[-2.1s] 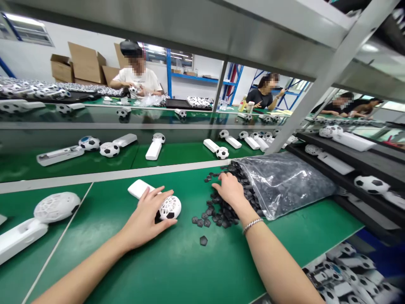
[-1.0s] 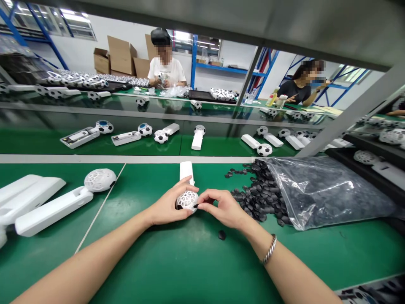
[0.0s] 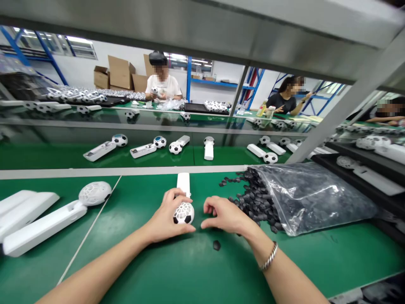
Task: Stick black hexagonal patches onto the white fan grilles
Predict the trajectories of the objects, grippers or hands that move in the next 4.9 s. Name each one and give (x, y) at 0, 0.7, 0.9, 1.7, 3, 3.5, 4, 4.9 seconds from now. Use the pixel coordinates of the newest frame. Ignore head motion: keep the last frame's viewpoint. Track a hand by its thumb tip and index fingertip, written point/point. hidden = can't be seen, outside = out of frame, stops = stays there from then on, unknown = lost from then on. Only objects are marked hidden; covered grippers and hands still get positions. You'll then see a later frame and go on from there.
white soccer-ball handheld fan: (184, 200) (191, 198) (190, 199) (190, 198) (120, 146) (112, 149) stops
left hand: (192, 226)/(192, 202) (183, 217)/(187, 199) (182, 218)/(187, 199) (184, 217)/(190, 202) (134, 154)/(129, 151) (146, 186)/(148, 159) (128, 202)/(126, 191) (119, 192)/(97, 184)
right hand: (201, 226)/(205, 215) (199, 213)/(195, 212) (194, 213)/(189, 212) (188, 214)/(190, 214) unknown

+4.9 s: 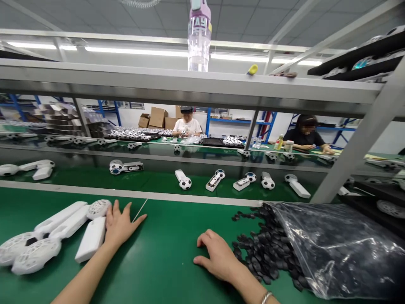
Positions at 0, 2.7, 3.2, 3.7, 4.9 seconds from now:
right hand: (197, 260)/(199, 248) (230, 243)/(230, 242) (221, 235)/(220, 231) (221, 224)/(221, 223) (215, 233)/(218, 233)

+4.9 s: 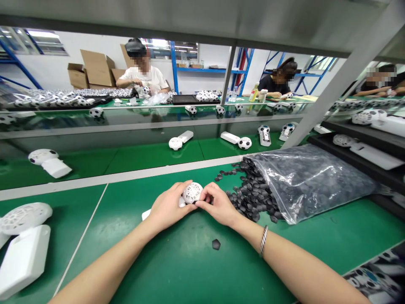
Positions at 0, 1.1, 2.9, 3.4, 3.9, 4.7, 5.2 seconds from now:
white soccer-ball handheld fan: (184, 199) (180, 197) hidden hidden (189, 190) (193, 191) (194, 189)
left hand: (196, 204)/(193, 182) (178, 204)/(195, 187) unknown
right hand: (198, 202)/(201, 201) (220, 235)/(213, 239) (218, 195)/(218, 191) (219, 200)/(219, 195) (210, 193)/(205, 191) (198, 209)/(198, 210) (198, 210)/(203, 202)

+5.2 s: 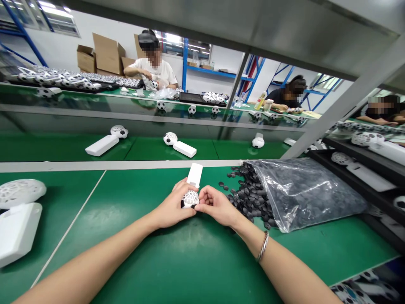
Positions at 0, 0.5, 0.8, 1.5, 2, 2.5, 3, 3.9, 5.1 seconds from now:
white soccer-ball handheld fan: (192, 187) (191, 187) (192, 187) (194, 189) (197, 190) (199, 190) (200, 190) (203, 189) (157, 146)
white soccer-ball handheld fan: (18, 220) (18, 220) (18, 220) (18, 220) (18, 220) (18, 220) (18, 220) (18, 220) (85, 211)
left hand: (192, 210)/(199, 192) (194, 210)/(198, 192) (194, 210)/(198, 191) (191, 210)/(197, 190) (190, 207)/(195, 190) (189, 207)/(195, 189) (193, 205)/(195, 191) (190, 204)/(192, 188) (94, 198)/(95, 171)
right hand: (195, 207)/(201, 200) (196, 206)/(198, 205) (196, 207)/(199, 207) (221, 186)/(217, 184) (222, 185)/(221, 187) (198, 203)/(192, 206) (194, 202)/(196, 199) (195, 198)/(197, 197) unknown

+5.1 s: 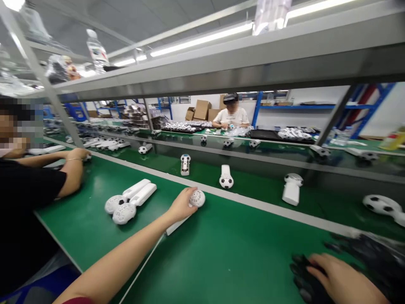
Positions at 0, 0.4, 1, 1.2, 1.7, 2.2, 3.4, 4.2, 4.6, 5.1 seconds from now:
white soccer-ball handheld fan: (186, 212) (256, 235) (255, 236) (256, 237) (257, 238) (257, 239) (259, 239) (254, 225) stops
black plastic patch: hidden hidden (296, 250) (285, 253) (269, 251) (271, 251) (271, 250) (259, 240) stops
left hand: (190, 205)/(194, 187) (275, 252)/(276, 224) (275, 260)/(270, 221) (276, 259)/(271, 221) (281, 265)/(276, 224) (279, 264)/(277, 228) (281, 260)/(280, 232) (255, 239)/(276, 225) (279, 257)/(275, 225) (280, 258)/(278, 230)

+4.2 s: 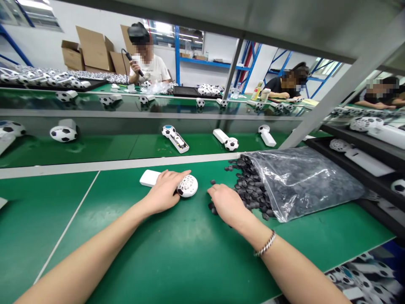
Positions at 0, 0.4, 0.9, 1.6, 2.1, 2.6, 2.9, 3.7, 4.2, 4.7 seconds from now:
white soccer-ball handheld fan: (171, 182) (171, 182) (173, 182) (176, 185) (178, 184) (181, 186) (187, 184) (187, 183) (189, 182) (191, 183)
left hand: (177, 192)/(191, 172) (194, 196)/(191, 173) (194, 196)/(192, 175) (197, 204)/(197, 180) (196, 204)/(197, 179) (198, 206)/(196, 182) (189, 207)/(199, 185) (197, 208)/(200, 186) (194, 203)/(198, 186) (191, 211)/(198, 186)
right hand: (215, 198)/(212, 199) (220, 189)/(216, 188) (210, 185)/(204, 184) (195, 199)/(198, 192) (193, 199)/(196, 182) (212, 184)/(210, 184) (213, 180)/(208, 176) (198, 199)/(196, 202) (195, 198)/(201, 196) (216, 203)/(214, 204)

